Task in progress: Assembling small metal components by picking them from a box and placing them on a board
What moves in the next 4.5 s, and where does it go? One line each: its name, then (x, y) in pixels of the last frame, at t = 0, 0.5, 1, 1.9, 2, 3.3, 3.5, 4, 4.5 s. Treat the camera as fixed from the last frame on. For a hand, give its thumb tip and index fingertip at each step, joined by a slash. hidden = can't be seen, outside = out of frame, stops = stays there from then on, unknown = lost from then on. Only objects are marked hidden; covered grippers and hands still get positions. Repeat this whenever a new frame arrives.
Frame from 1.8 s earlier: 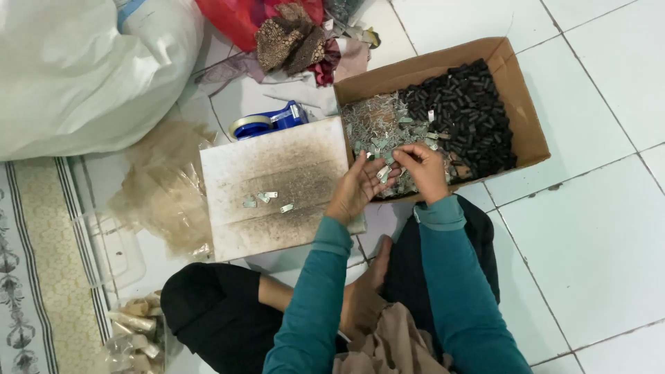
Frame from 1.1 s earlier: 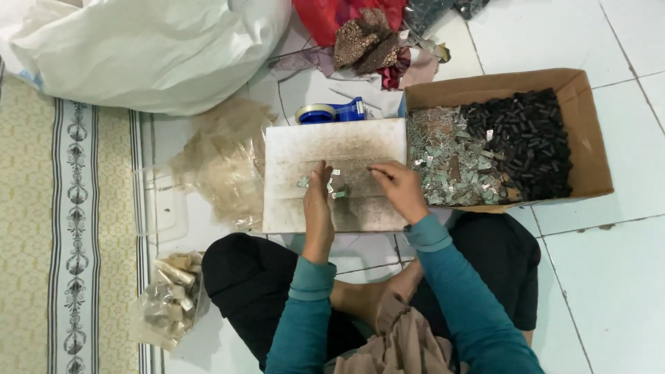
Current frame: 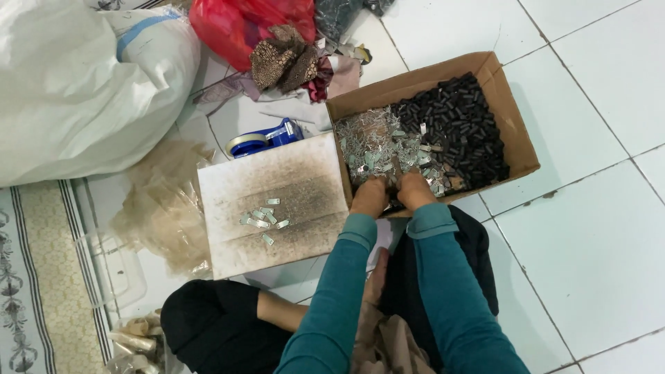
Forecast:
left hand: (383, 196)/(382, 184) (377, 178)/(387, 167) (375, 175)/(381, 159) (365, 172)/(378, 157) (361, 171)/(376, 157) (364, 158)/(381, 158) (357, 156)/(372, 150) stops
right hand: (405, 192)/(402, 189) (395, 176)/(392, 172) (395, 175)/(394, 172) (397, 174)/(391, 169) (393, 174)/(390, 169) (397, 168)/(383, 148) (387, 173)/(384, 167) (389, 179)/(387, 175) (401, 159)/(400, 157)

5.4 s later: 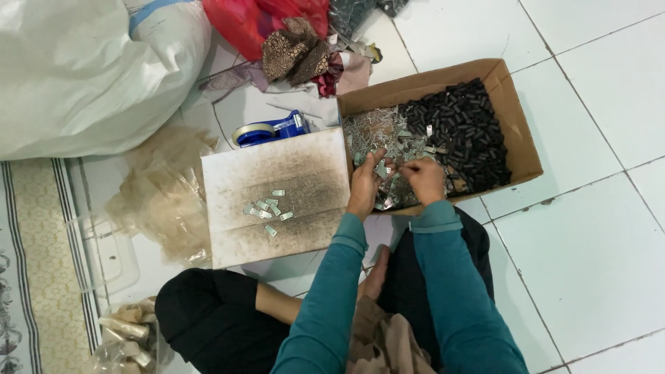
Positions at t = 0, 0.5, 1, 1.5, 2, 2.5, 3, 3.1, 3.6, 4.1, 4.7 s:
bunch of small silver metal clips: (382, 169) (316, 199) hidden hidden hidden hidden hidden hidden hidden hidden hidden
left hand: (369, 153)/(382, 151) (292, 191)/(309, 178) (269, 190)/(284, 175) (388, 191)/(386, 192) (385, 187)/(387, 188) (385, 201)/(384, 191) (390, 175)/(393, 165) (390, 174)/(394, 160) (393, 172)/(398, 155) stops
right hand: (402, 169)/(404, 167) (342, 189)/(342, 183) (326, 191)/(320, 186) (405, 187)/(402, 172) (407, 188)/(401, 181) (405, 196)/(397, 181) (407, 175)/(406, 160) (410, 173)/(411, 154) stops

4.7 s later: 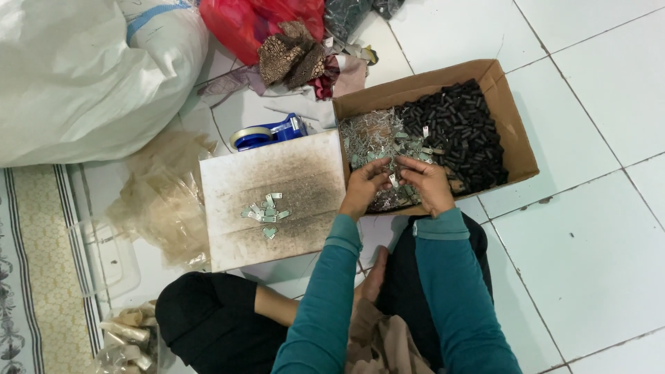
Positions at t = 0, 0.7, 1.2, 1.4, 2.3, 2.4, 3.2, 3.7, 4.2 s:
left hand: (386, 175)/(387, 158) (375, 159)/(387, 165) (373, 157)/(385, 159) (383, 166)/(386, 156) (389, 173)/(389, 155) (390, 171)/(393, 157) (285, 214)/(290, 194) (289, 203)/(288, 181) (389, 194)/(384, 178)
right hand: (399, 174)/(401, 157) (394, 171)/(391, 161) (412, 166)/(411, 150) (420, 161)/(416, 148) (423, 150)/(409, 148) (421, 151)/(410, 149) (301, 191)/(298, 188) (379, 166)/(378, 155) (415, 184)/(420, 171)

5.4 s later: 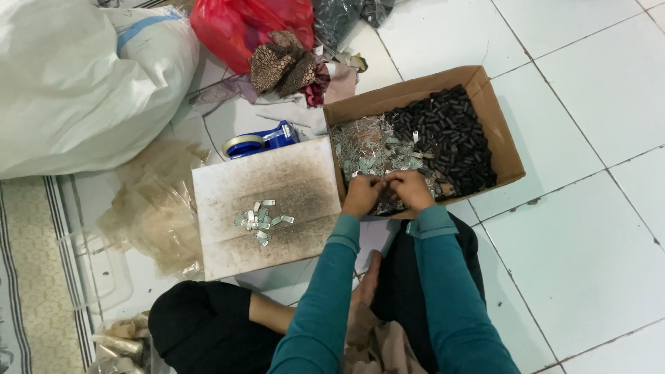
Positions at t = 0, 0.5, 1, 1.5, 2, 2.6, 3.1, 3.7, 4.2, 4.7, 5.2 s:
bunch of small silver metal clips: (260, 220) (260, 220) (260, 220) (260, 220) (260, 220) (260, 220) (260, 220) (260, 220) (260, 220) (275, 209) (284, 203)
bunch of small silver metal clips: hidden hidden hidden hidden (378, 185) (364, 192) (346, 206) (337, 213) (264, 212) hidden hidden
left hand: (381, 183)/(382, 184) (376, 173)/(380, 169) (377, 170)/(379, 166) (381, 174)/(380, 165) (367, 164)/(379, 162) (339, 174)/(364, 169) (309, 196)/(340, 185) (299, 203)/(331, 189) (230, 221)/(256, 197) (272, 225)/(260, 200) (196, 259)/(193, 241)
right hand: (392, 187)/(384, 182) (396, 177)/(388, 167) (401, 177)/(394, 161) (394, 175)/(395, 161) (397, 189)/(396, 183) (399, 173)/(391, 168) (389, 166)/(390, 162) (386, 178)/(386, 175) (293, 209)/(294, 201) (302, 206)/(290, 191) (230, 215)/(229, 202)

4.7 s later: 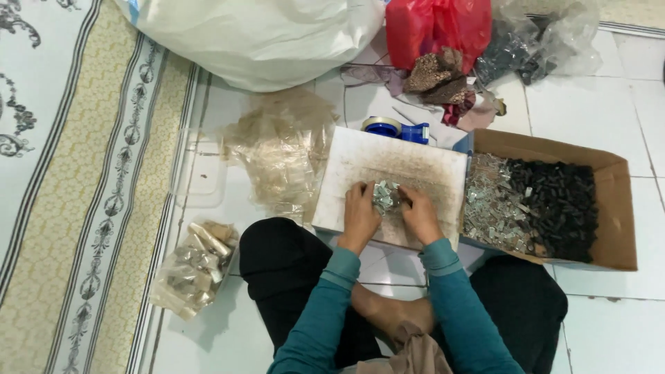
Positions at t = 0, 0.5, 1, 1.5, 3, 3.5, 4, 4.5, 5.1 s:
small clear plastic bag: hidden hidden (290, 170) (283, 173) (341, 242) (356, 223) (369, 205) (384, 198) (378, 200)
bunch of small silver metal clips: (386, 196) (394, 195) (394, 195) (394, 195) (394, 195) (394, 195) (396, 202) (397, 211) (402, 208)
left hand: (373, 209)/(374, 183) (300, 206)/(302, 189) (286, 202)/(293, 197) (287, 201)/(295, 200) (340, 214)/(330, 200) (352, 208)/(354, 181) (353, 196)/(363, 179) (368, 192)/(382, 201) (365, 197)/(380, 185)
right hand: (405, 206)/(399, 188) (336, 182)/(337, 171) (285, 178)/(305, 170) (274, 137)/(275, 138) (380, 219)/(383, 215) (374, 209)/(370, 212) (382, 193)/(380, 188) (386, 214)/(399, 193) (423, 195)/(423, 194)

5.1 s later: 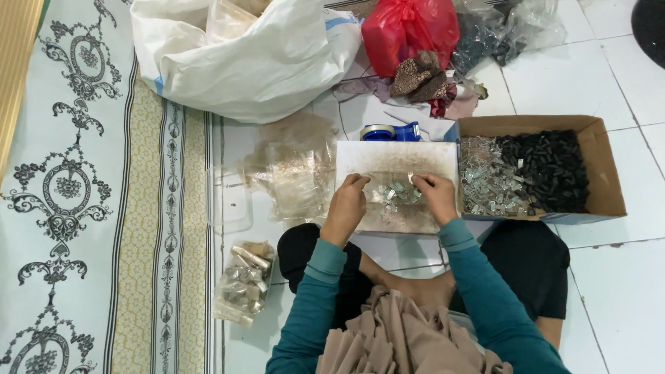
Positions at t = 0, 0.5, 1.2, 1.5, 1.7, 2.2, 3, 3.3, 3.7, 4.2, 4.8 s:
small clear plastic bag: (372, 192) (367, 190) (366, 200) (383, 191) (386, 191) (368, 190) (376, 191) (381, 193) (380, 195) (356, 196) (388, 181)
bunch of small silver metal clips: (397, 194) (397, 194) (392, 201) (400, 199) (400, 199) (400, 199) (403, 195) (406, 201) stops
left hand: (360, 192)/(371, 179) (350, 193)/(361, 175) (353, 201)/(363, 184) (372, 193)/(382, 177) (374, 192)/(384, 175) (353, 196)/(359, 174) (365, 188)/(373, 170) (370, 189)/(377, 172) (373, 190)/(379, 172) (348, 197)/(354, 169) (385, 177)/(392, 160)
right hand: (413, 179)/(414, 179) (389, 177)/(387, 173) (392, 191)/(391, 190) (411, 178)/(414, 173) (394, 180)/(395, 173) (388, 173)/(382, 165) (394, 204)/(398, 199) (408, 189)/(414, 186) (384, 183)/(383, 179) (407, 191)/(411, 179) (426, 173)/(428, 171)

